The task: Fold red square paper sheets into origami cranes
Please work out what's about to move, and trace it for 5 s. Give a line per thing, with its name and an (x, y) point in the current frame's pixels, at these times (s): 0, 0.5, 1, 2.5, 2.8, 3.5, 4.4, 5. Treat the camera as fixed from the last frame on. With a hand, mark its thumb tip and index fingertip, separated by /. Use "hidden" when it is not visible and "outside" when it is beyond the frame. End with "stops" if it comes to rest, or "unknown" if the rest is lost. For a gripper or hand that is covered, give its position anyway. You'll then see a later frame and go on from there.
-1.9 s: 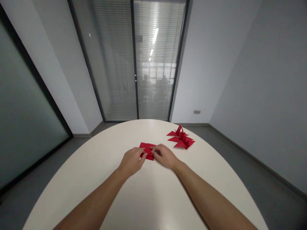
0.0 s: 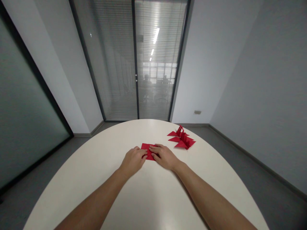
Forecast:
left hand: (145, 156)/(148, 156) (144, 155)/(147, 156) (148, 158)/(153, 158) (146, 158)/(148, 148) (146, 159)/(148, 148) (145, 156)/(147, 147) (146, 155)/(147, 147) (143, 153)/(144, 141)
right hand: (153, 154)/(147, 150) (152, 154)/(147, 151) (156, 154)/(149, 148) (154, 156)/(147, 149) (148, 163)/(148, 148) (155, 152)/(154, 150) (158, 156)/(154, 153) (158, 152)/(156, 151)

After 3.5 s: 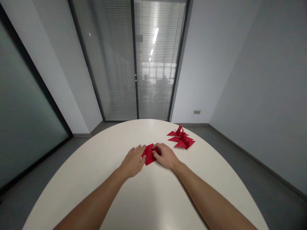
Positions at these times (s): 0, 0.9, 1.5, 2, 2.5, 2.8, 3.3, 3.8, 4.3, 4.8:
left hand: (145, 155)/(147, 147) (145, 155)/(147, 146) (143, 153)/(143, 141) (142, 150)/(144, 147) (141, 150)/(142, 151) (141, 151)/(141, 152) (140, 153)/(143, 150) (141, 152)/(142, 150) (141, 149)/(141, 148) (142, 152)/(143, 146)
right hand: (154, 152)/(153, 150) (157, 156)/(153, 153) (158, 151)/(156, 151) (158, 148)/(157, 147) (154, 149)/(157, 149) (152, 150)/(154, 151) (156, 153)/(151, 147) (156, 150)/(152, 146) (154, 151)/(152, 144) (157, 150)/(153, 142)

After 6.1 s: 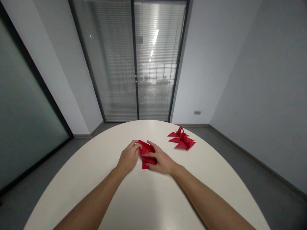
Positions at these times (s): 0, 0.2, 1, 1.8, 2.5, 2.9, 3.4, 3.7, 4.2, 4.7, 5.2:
partly folded red origami paper: (148, 155) (148, 155) (147, 156) (149, 154) (149, 160) (149, 161) (150, 158) stops
left hand: (138, 149)/(143, 150) (138, 149)/(141, 150) (139, 146)/(137, 141) (144, 156)/(149, 156) (141, 152)/(143, 152) (136, 152)/(141, 152) (144, 156)/(146, 152) (141, 154)/(146, 149) (140, 153)/(140, 145) (142, 155)/(147, 148) (143, 157)/(148, 152)
right hand: (149, 167)/(143, 156) (149, 166)/(144, 161) (151, 162)/(147, 143) (151, 158)/(149, 144) (154, 164)/(147, 150) (154, 164)/(147, 151) (152, 159)/(148, 151) (151, 163)/(147, 152) (152, 163)/(147, 154) (152, 164)/(146, 156) (156, 161)/(147, 154)

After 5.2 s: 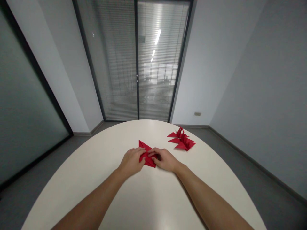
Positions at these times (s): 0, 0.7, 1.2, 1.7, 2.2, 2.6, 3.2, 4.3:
partly folded red origami paper: (148, 156) (148, 155) (147, 156) (148, 153) (150, 151) (151, 151) (149, 148) (150, 154)
left hand: (143, 157)/(147, 152) (147, 157)/(149, 154) (149, 166)/(148, 158) (147, 164)/(151, 161) (147, 163)/(151, 160) (143, 157)/(150, 154) (143, 148)/(144, 147) (142, 154)/(140, 158)
right hand: (155, 160)/(147, 154) (153, 155)/(150, 149) (155, 160)/(148, 154) (157, 162)/(152, 162) (155, 159)/(152, 159) (155, 160)/(150, 150) (157, 150)/(156, 150) (159, 152)/(156, 148)

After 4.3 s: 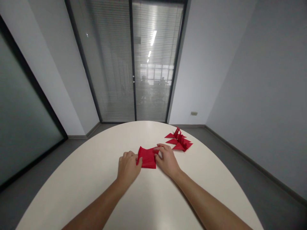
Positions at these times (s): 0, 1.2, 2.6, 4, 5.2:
left hand: (140, 158)/(138, 162) (143, 162)/(146, 166) (145, 162)/(148, 160) (138, 159)/(143, 158) (142, 160)/(144, 156)
right hand: (157, 155)/(153, 151) (150, 167)/(147, 159) (151, 162)/(147, 160) (156, 165)/(150, 157) (151, 168)/(147, 161)

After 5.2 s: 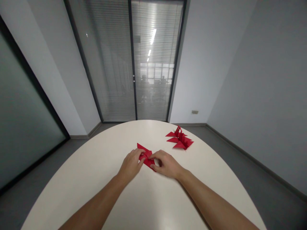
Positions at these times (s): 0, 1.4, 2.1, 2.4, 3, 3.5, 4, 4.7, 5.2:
partly folded red origami paper: (147, 157) (147, 156) (148, 156) (148, 157) (149, 157) (148, 157) (149, 158) (152, 161) (153, 162)
left hand: (143, 157)/(145, 154) (146, 163)/(148, 158) (148, 162)/(149, 152) (147, 161)/(147, 149) (145, 160)/(147, 149) (143, 163)/(147, 159) (143, 158)/(145, 158) (143, 157)/(145, 158) (147, 160)/(148, 161)
right hand: (152, 165)/(148, 159) (153, 172)/(148, 160) (153, 165)/(149, 150) (155, 166)/(149, 150) (155, 166)/(149, 151) (159, 163)/(154, 160) (156, 156)/(156, 156) (159, 155)/(157, 154) (161, 157)/(157, 154)

